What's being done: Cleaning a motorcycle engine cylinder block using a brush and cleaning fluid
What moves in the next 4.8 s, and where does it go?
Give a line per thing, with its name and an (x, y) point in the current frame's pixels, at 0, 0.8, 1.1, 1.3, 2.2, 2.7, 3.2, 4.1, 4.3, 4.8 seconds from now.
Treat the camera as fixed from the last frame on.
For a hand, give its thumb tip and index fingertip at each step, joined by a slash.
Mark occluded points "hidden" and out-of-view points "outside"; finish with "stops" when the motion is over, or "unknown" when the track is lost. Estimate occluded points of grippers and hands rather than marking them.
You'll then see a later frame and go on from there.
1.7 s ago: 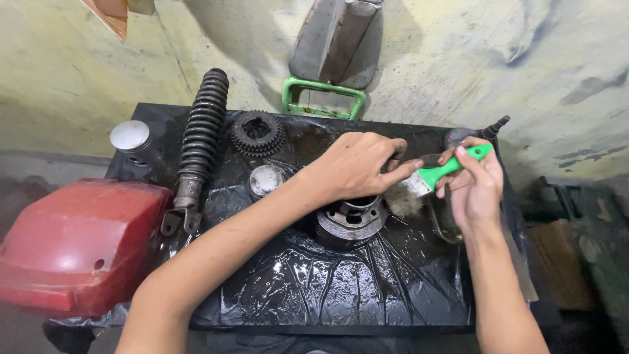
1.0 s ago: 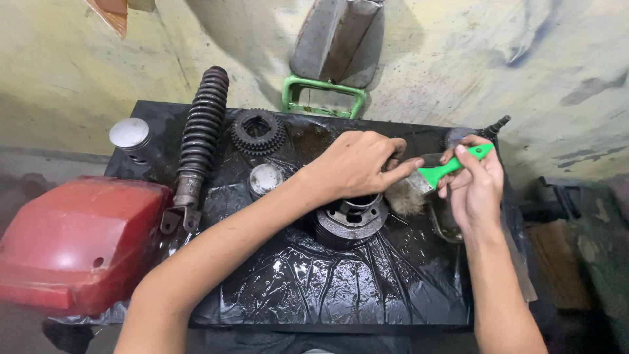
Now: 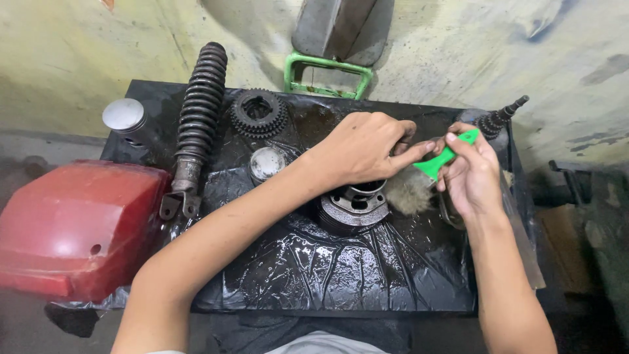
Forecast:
green-handled paintbrush: (432, 169) (429, 175) (436, 167) (430, 173) (435, 171) (432, 167) (442, 167) (446, 172) (443, 182) (439, 179)
right hand: (451, 137)/(450, 128) (444, 142)/(443, 132) (458, 136)/(457, 127) (454, 136)/(454, 128) (454, 137)/(453, 127) (454, 136)/(453, 126) (468, 133)/(470, 122) (475, 137)/(478, 128) (469, 142)/(468, 129) (469, 139)/(471, 126)

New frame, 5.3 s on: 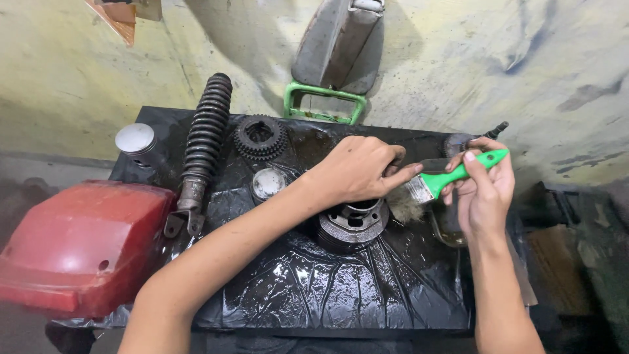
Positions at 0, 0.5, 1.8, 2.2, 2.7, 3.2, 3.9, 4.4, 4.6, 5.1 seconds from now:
green-handled paintbrush: (441, 181) (438, 189) (429, 191) (430, 185) (435, 181) (440, 179) (428, 168) (432, 164) (434, 186) (433, 193)
right hand: (469, 156)/(473, 142) (462, 158)/(463, 146) (447, 159)/(448, 150) (452, 157)/(454, 149) (460, 155)/(462, 148) (467, 154)/(470, 149) (455, 154)/(456, 149) (460, 153)/(455, 150) (466, 156)/(461, 154) (456, 158)/(452, 154)

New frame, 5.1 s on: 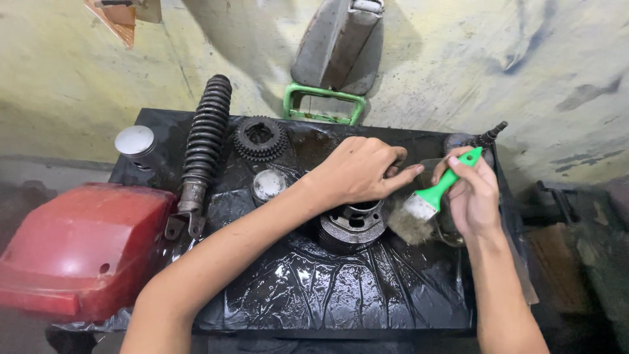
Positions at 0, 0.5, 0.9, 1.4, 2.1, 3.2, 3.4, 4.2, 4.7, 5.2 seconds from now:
green-handled paintbrush: (433, 195) (440, 183) (432, 190) (426, 202) (423, 206) (438, 184) (427, 199) (431, 187) (440, 181) (427, 196)
right hand: (456, 160)/(452, 156) (466, 155)/(465, 152) (455, 157)/(450, 155) (447, 162)/(441, 158) (441, 167)/(434, 160) (458, 157)/(458, 147) (444, 162)/(442, 152) (455, 156)/(453, 145) (465, 154)/(463, 144) (452, 158)/(448, 149)

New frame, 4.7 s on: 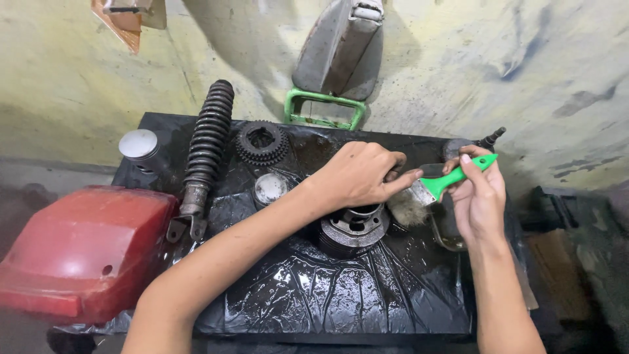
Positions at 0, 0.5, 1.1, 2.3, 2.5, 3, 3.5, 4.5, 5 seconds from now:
green-handled paintbrush: (438, 185) (426, 200) (440, 185) (427, 200) (441, 185) (445, 230) (452, 247) (447, 235) (444, 234)
right hand: (463, 158)/(461, 148) (450, 162)/(447, 153) (465, 158)/(465, 150) (447, 164)/(449, 155) (464, 158)/(468, 151) (453, 236)/(457, 231) (470, 260)/(467, 260) (465, 254)/(482, 266) (469, 249)/(482, 249)

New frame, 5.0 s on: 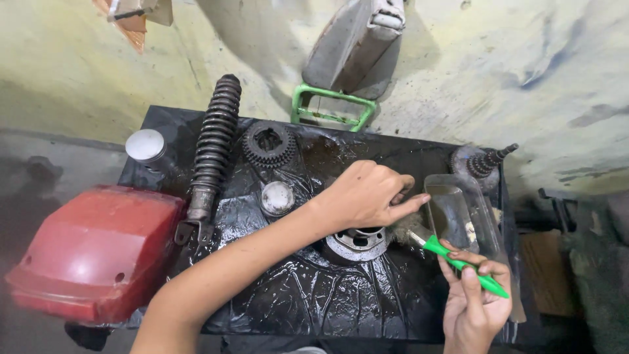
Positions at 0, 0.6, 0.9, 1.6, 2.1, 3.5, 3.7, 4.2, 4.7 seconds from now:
green-handled paintbrush: (445, 255) (453, 253) (457, 245) (450, 283) (452, 285) (433, 286) (404, 274) (437, 274) (454, 279)
metal engine cylinder block: (357, 236) (354, 235) (357, 237) (357, 231) (359, 231) (363, 222) stops
left hand: (428, 200)/(392, 200) (428, 200)/(389, 200) (429, 199)/(393, 199) (383, 236)/(391, 201) (364, 243)/(376, 203) (380, 194)/(373, 181) (373, 193)/(379, 187) stops
right hand: (468, 272)/(481, 274) (468, 262)/(480, 265) (473, 254)/(473, 251) (457, 295)/(461, 295) (473, 304)/(470, 299) (454, 289)/(458, 287) (427, 277)/(432, 280) (462, 275)/(468, 278) (478, 280)/(483, 286)

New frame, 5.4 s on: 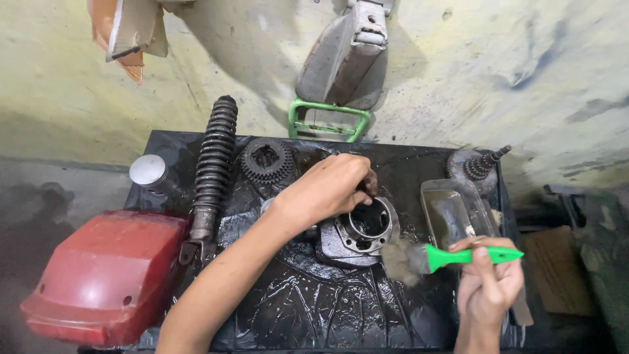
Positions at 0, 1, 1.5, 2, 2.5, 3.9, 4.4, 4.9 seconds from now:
green-handled paintbrush: (447, 259) (430, 200) (422, 186) (425, 176) (422, 179) (424, 170) (425, 182) (416, 158)
left hand: (365, 200)/(367, 194) (372, 203)/(367, 188) (370, 202)/(366, 189) (364, 199)/(366, 193) (363, 200)/(366, 193) (368, 233)/(354, 202) (359, 241)/(351, 203) (361, 243)/(354, 203)
right hand: (479, 251)/(477, 249) (448, 168)/(442, 167) (430, 169)/(422, 161) (438, 157)/(432, 153) (433, 157)/(429, 153) (431, 152)/(430, 148) (427, 151)/(423, 146) (427, 134)/(424, 134)

